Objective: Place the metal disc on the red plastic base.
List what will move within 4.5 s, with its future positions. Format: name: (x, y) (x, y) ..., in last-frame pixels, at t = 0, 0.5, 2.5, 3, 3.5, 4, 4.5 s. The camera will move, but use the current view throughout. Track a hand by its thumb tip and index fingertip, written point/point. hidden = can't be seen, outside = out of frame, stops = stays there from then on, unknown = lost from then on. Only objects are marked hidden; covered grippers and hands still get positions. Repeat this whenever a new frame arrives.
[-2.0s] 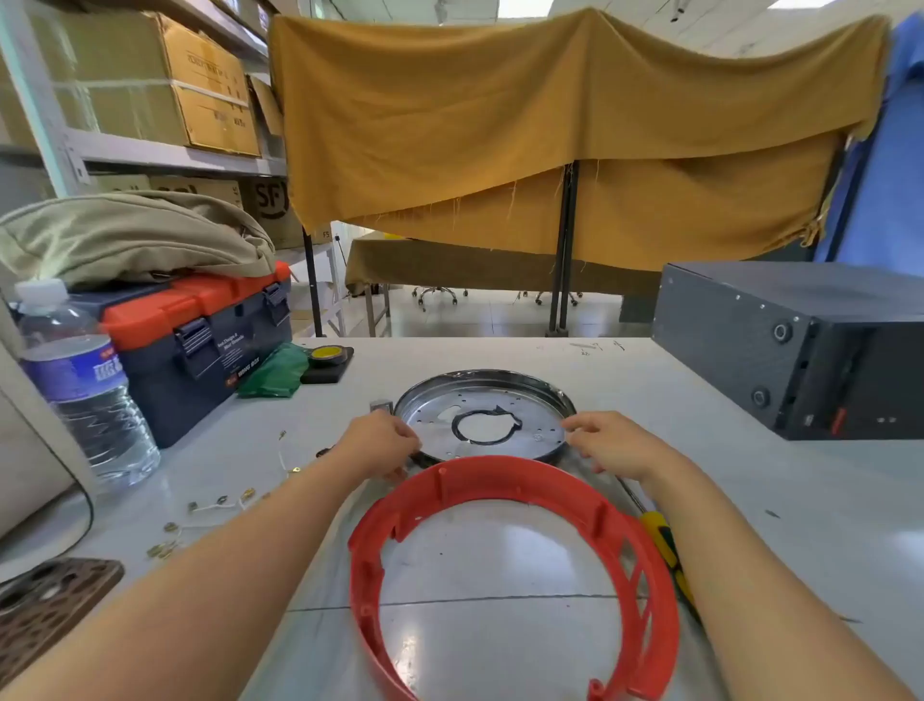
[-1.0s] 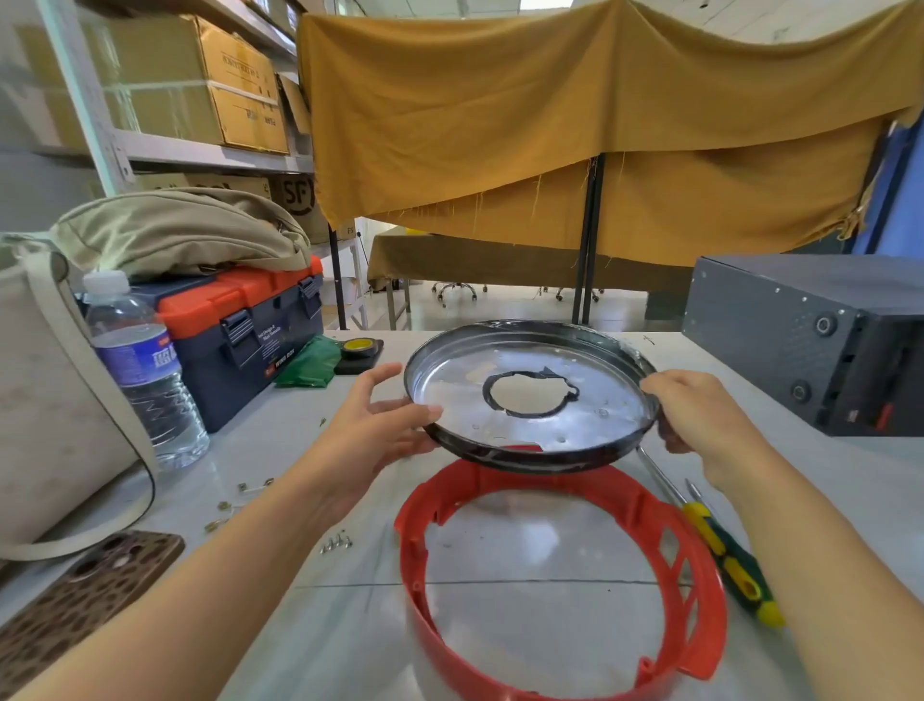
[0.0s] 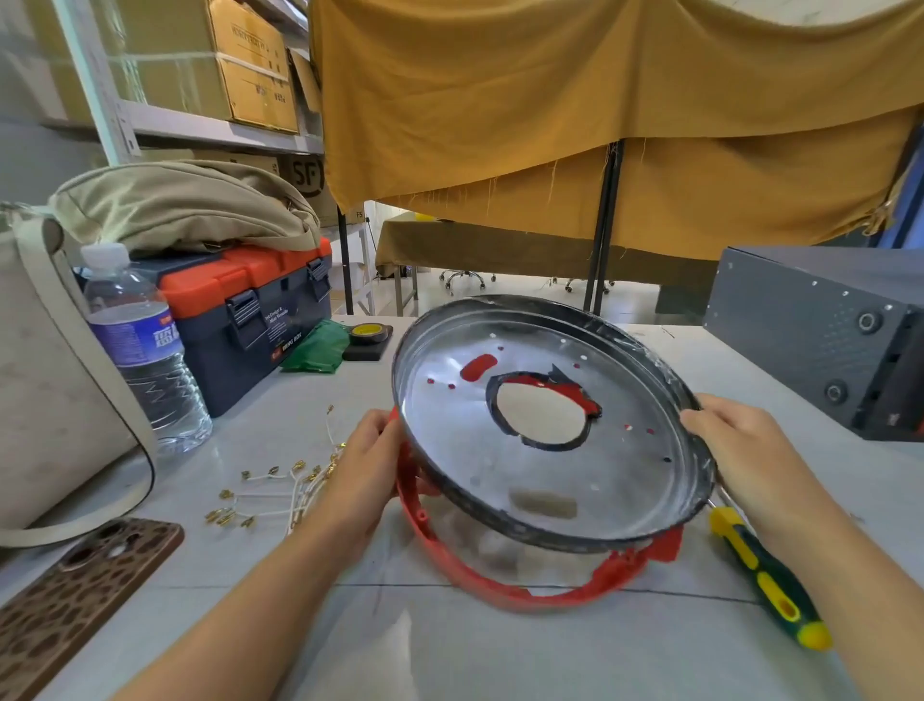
round metal disc with black rim: (549, 419) (548, 451) hidden (570, 482) (583, 494) hidden hidden
red plastic ring base: (534, 506) (458, 570) hidden (624, 553) (639, 556) hidden hidden
right hand: (681, 417)/(672, 444) (670, 405)/(632, 398) unknown

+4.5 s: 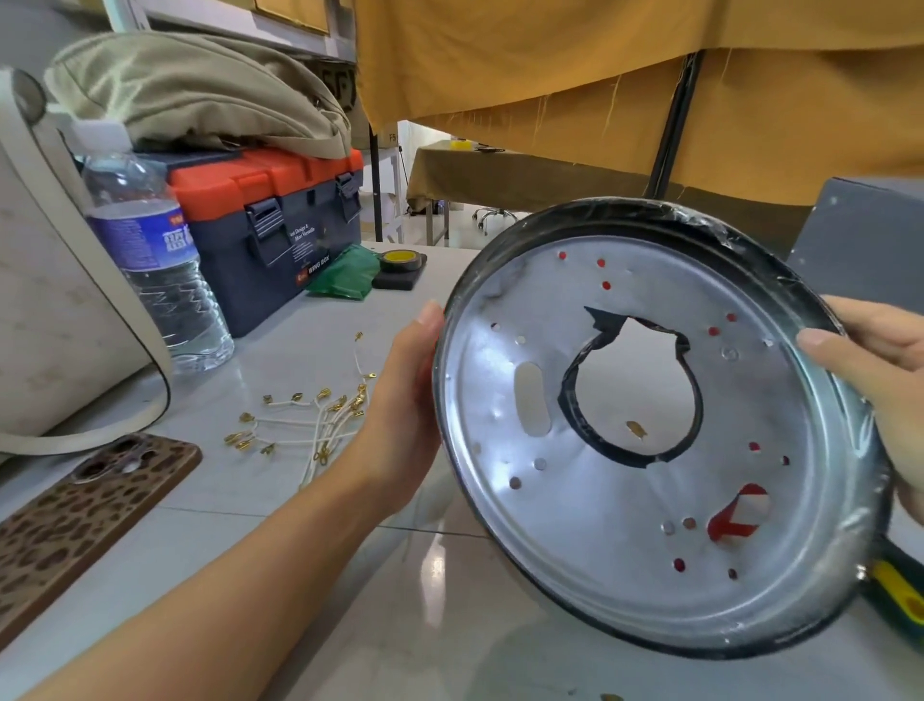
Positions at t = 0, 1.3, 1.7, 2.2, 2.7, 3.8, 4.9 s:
round metal disc with black rim: hidden (648, 412) (648, 410) (659, 426) (651, 471) (648, 497) (653, 502)
red plastic ring base: hidden (741, 503) (743, 502) (765, 510) (637, 657) (624, 691) (624, 691)

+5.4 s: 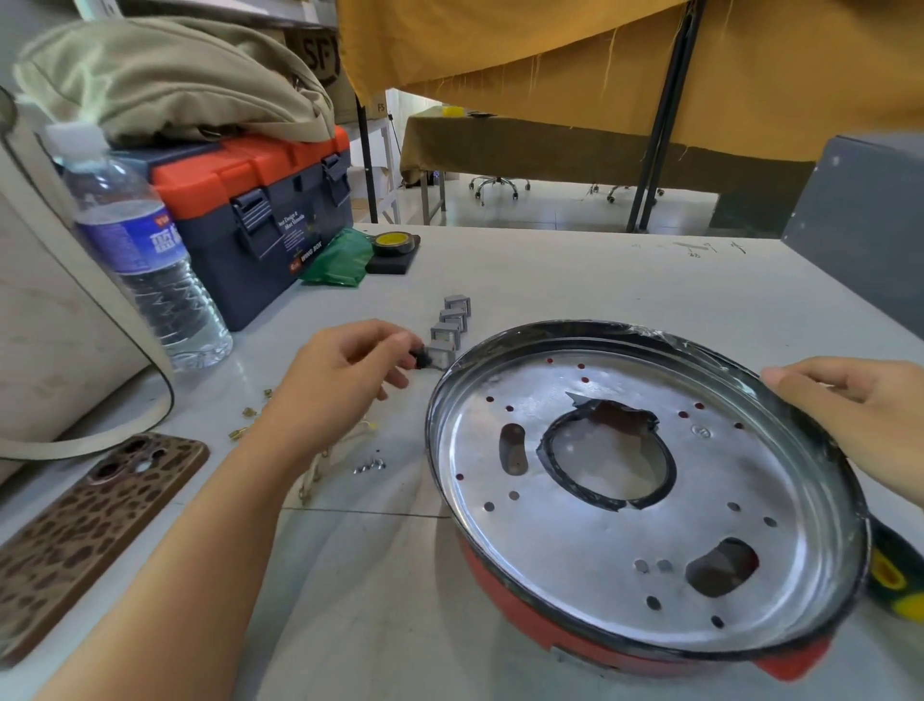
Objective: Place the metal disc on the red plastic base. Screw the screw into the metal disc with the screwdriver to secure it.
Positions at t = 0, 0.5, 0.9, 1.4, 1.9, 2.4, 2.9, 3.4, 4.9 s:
slim silver screwdriver: hidden hidden hidden hidden (865, 371) (648, 262) (517, 305) (528, 306) (487, 390)
small silver screw: hidden hidden hidden hidden hidden (476, 401) (470, 390) (463, 378) hidden
left hand: (405, 332)/(429, 342) (399, 460)/(399, 461) (417, 355)/(422, 358) (517, 339)/(539, 338) (492, 376)/(508, 373) (481, 392)/(496, 393) (482, 380)/(472, 330) (467, 381)/(453, 342) (452, 393)/(468, 384)
right hand: (777, 366)/(743, 370) (773, 344)/(741, 376) (800, 409)/(789, 418) (805, 451)/(819, 461) (841, 330)/(848, 319) (627, 254)/(595, 264) (460, 375)/(450, 336) (463, 377)/(458, 333) (458, 454)/(437, 425)

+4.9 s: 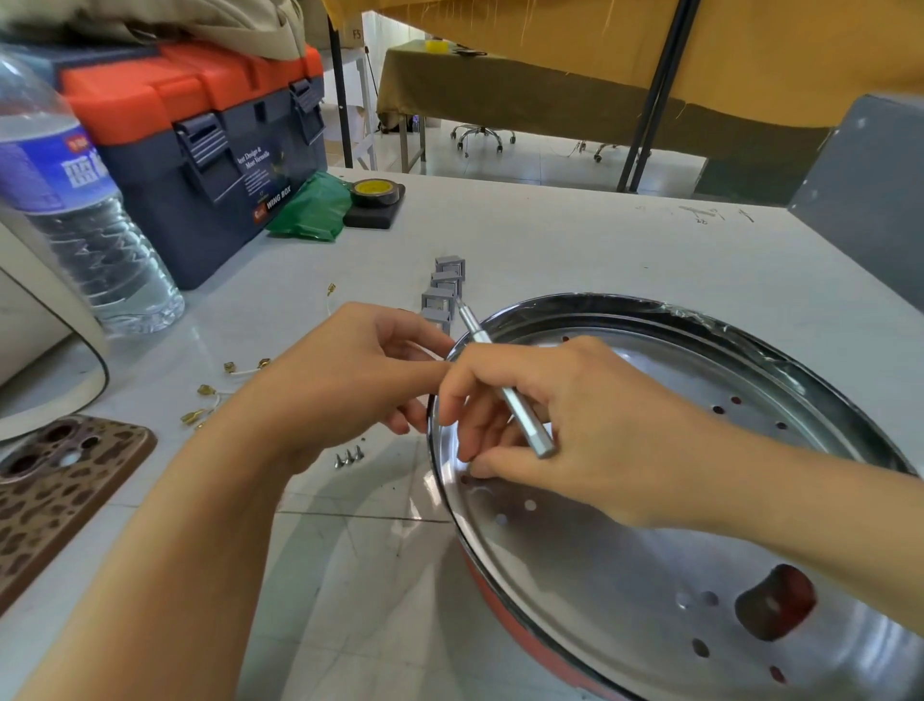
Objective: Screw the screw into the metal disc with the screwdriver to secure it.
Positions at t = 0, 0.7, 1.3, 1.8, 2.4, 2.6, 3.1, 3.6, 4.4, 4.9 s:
slim silver screwdriver: (505, 382) (497, 390) (504, 394) (498, 400) (561, 348) (543, 390) (527, 408) (513, 404) (498, 407) (485, 418)
left hand: (458, 380)/(474, 367) (452, 382)/(469, 375) (462, 384)/(471, 363) (463, 382)/(467, 362) (476, 358)/(473, 371) (479, 362)/(475, 375) (477, 366)/(480, 377) (477, 364)/(481, 369) (474, 364)/(481, 369) (470, 363)/(481, 376)
right hand: (467, 457)/(445, 425) (458, 469)/(440, 436) (466, 466)/(443, 442) (464, 469)/(435, 452) (524, 293)/(484, 396) (485, 390)/(505, 421) (478, 415)/(497, 438) (454, 430)/(476, 432) (472, 426)/(462, 428) (423, 409)/(499, 420)

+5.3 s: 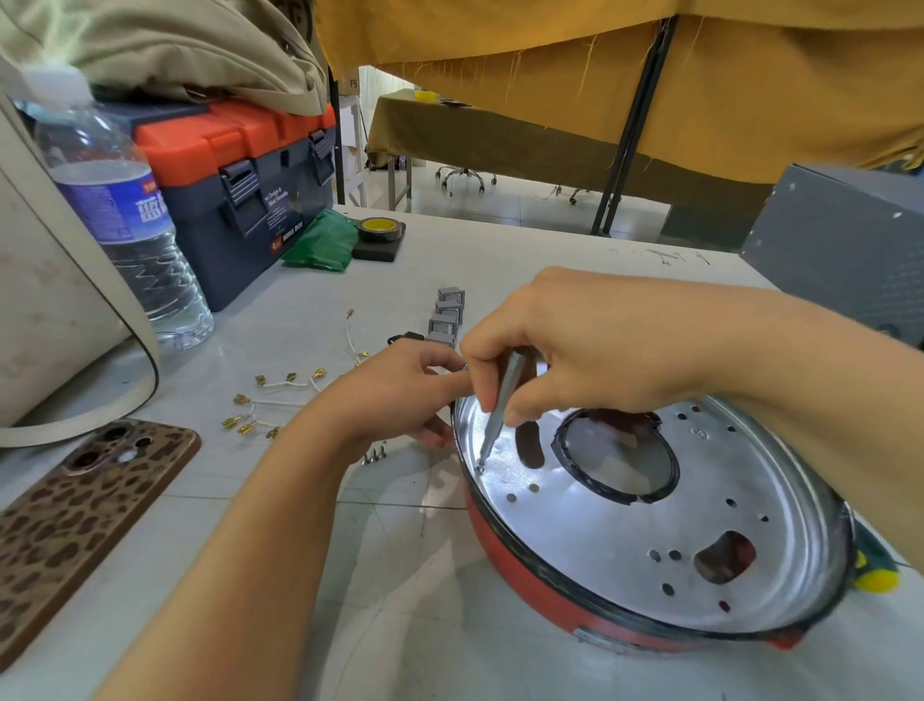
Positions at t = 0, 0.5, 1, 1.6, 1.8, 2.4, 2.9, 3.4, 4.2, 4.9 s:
slim silver screwdriver: (502, 400) (503, 413) (500, 412) (500, 407) (499, 416) (497, 413) (503, 407) (500, 413) (500, 415) (495, 418)
right hand: (490, 414)/(484, 411) (452, 388)/(527, 405) (456, 388)/(526, 395) (463, 403)/(511, 402) (447, 393)/(518, 395) (450, 399)/(513, 407) (485, 417)/(505, 418) (464, 408)/(510, 406) (470, 414)/(502, 413) (462, 412)/(498, 419)

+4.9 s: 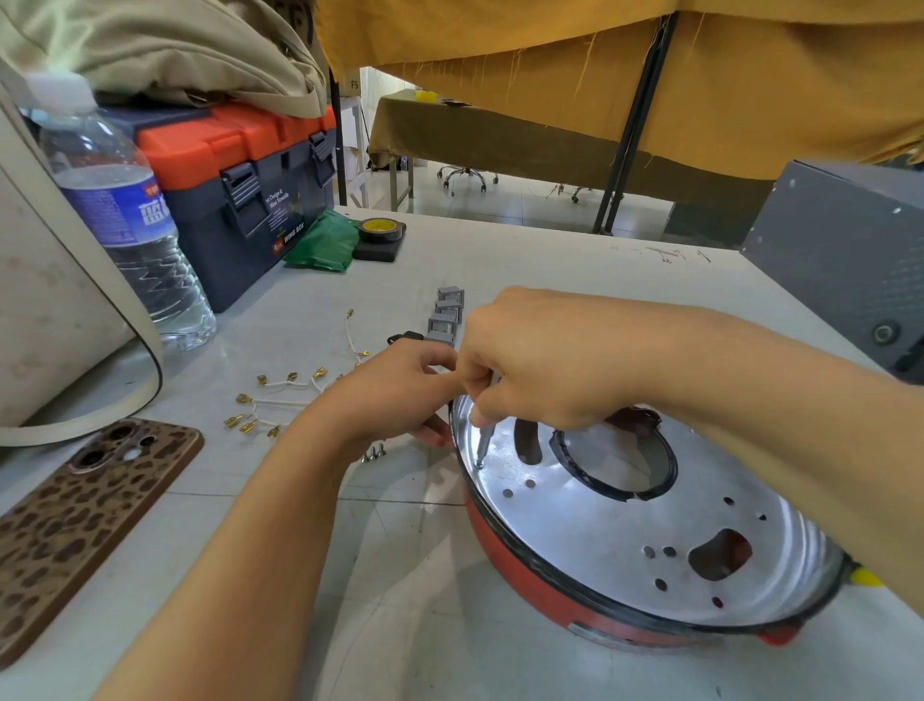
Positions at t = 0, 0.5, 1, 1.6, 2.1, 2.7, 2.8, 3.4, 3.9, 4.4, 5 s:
slim silver screwdriver: (491, 415) (492, 420) (577, 390) (622, 384) (682, 381) (791, 362) (778, 377) (741, 378) (740, 378) (732, 372) (733, 374)
small silver screw: hidden hidden hidden hidden hidden hidden hidden (604, 435) (636, 553) (665, 555) (671, 566)
left hand: (472, 380)/(488, 401) (477, 375)/(483, 393) (490, 357)/(484, 378) (369, 449)/(379, 430) (370, 440)/(366, 446) (471, 384)/(484, 380) (487, 387)/(494, 383) (601, 435)/(617, 435) (657, 540)/(669, 536) (675, 562)/(682, 557) (679, 576)/(684, 569)
right hand: (458, 409)/(494, 416) (480, 391)/(498, 400) (571, 385)/(554, 393) (636, 412)/(637, 401) (657, 391)/(654, 438) (734, 373)/(742, 365) (725, 380)/(735, 398) (726, 393)/(723, 410) (722, 398)/(731, 420) (710, 387)/(714, 404) (716, 389)/(703, 393)

